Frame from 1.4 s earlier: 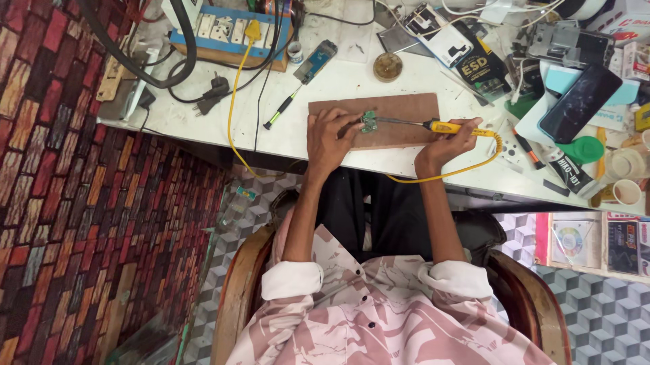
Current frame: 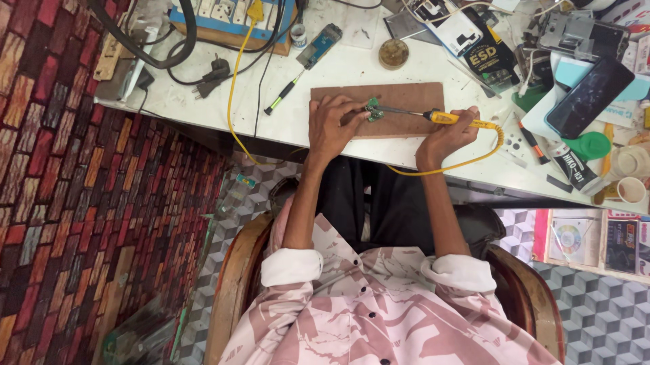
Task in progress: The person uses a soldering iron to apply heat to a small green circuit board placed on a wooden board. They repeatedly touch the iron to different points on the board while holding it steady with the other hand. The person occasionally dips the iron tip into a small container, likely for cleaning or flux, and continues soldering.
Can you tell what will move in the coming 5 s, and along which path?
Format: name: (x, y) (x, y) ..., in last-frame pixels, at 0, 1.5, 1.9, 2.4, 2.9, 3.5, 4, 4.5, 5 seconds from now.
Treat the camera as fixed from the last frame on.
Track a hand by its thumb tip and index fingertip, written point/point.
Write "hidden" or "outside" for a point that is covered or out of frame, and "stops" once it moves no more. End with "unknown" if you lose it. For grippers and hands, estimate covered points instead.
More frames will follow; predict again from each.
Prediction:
yellow soldering iron: (437, 117) (437, 110) (437, 111) (432, 110) (434, 110) (434, 107) (433, 112) (431, 109) (415, 104)
right hand: (477, 111)/(454, 119) (475, 100)/(456, 109) (472, 99)/(455, 110) (466, 98)/(450, 108) (469, 97)/(452, 107) (472, 94)/(453, 105) (470, 99)/(449, 109) (469, 94)/(449, 110) (438, 80)/(434, 103)

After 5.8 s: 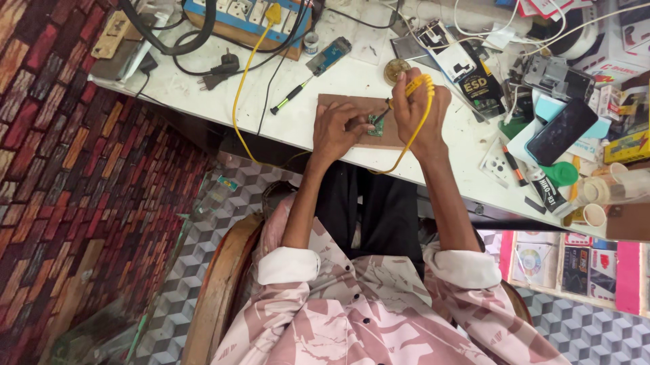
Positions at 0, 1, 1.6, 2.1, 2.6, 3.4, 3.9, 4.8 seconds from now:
yellow soldering iron: (398, 97) (411, 85) (413, 87) (416, 86) (416, 86) (415, 93) (428, 101) (515, 148)
small green circuit board: (375, 125) (385, 126) (385, 126) (385, 126) (385, 126) (385, 126) (385, 126) (387, 119)
left hand: (372, 126)/(370, 112) (421, 78)/(400, 59) (425, 80)/(419, 70) (424, 77)/(419, 69) (429, 76)/(429, 69) (430, 77)/(428, 72) (368, 114)/(370, 100) (376, 123)/(376, 112)
right hand: (401, 89)/(401, 74) (405, 68)/(411, 76) (405, 88)/(401, 82) (410, 87)/(413, 88) (419, 79)/(430, 76) (415, 79)/(431, 87) (434, 91)/(438, 91) (529, 156)/(521, 157)

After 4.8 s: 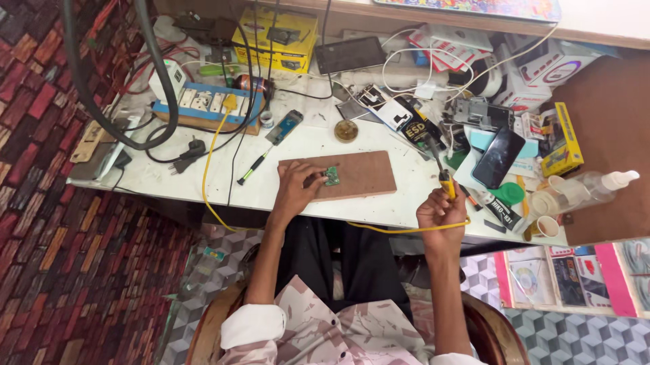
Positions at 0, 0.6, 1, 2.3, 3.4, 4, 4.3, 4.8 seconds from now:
yellow soldering iron: (446, 180) (425, 201) (422, 199) (395, 143) (379, 146) (413, 152) (419, 164) (397, 179)
right hand: (459, 185)/(452, 187) (436, 207)/(428, 208) (444, 204)/(435, 207) (411, 149)/(406, 146) (394, 150)/(391, 146) (438, 157)/(425, 162) (443, 166)/(432, 174) (424, 170)/(414, 182)

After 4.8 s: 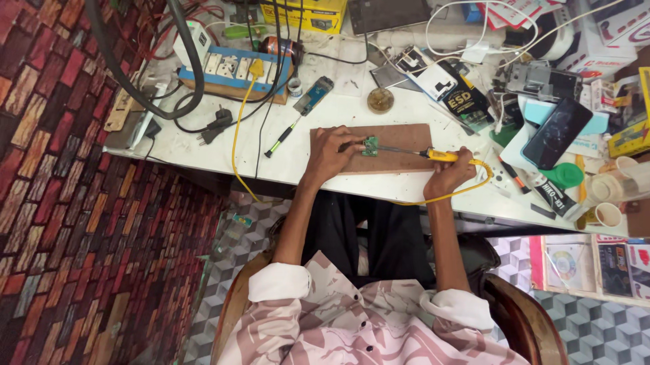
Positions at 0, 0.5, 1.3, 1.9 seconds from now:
yellow soldering iron: (435, 155) (427, 152) (426, 152) (414, 139)
right hand: (467, 147)/(454, 160) (461, 144)/(447, 156) (458, 145)/(444, 155) (442, 122)/(437, 141)

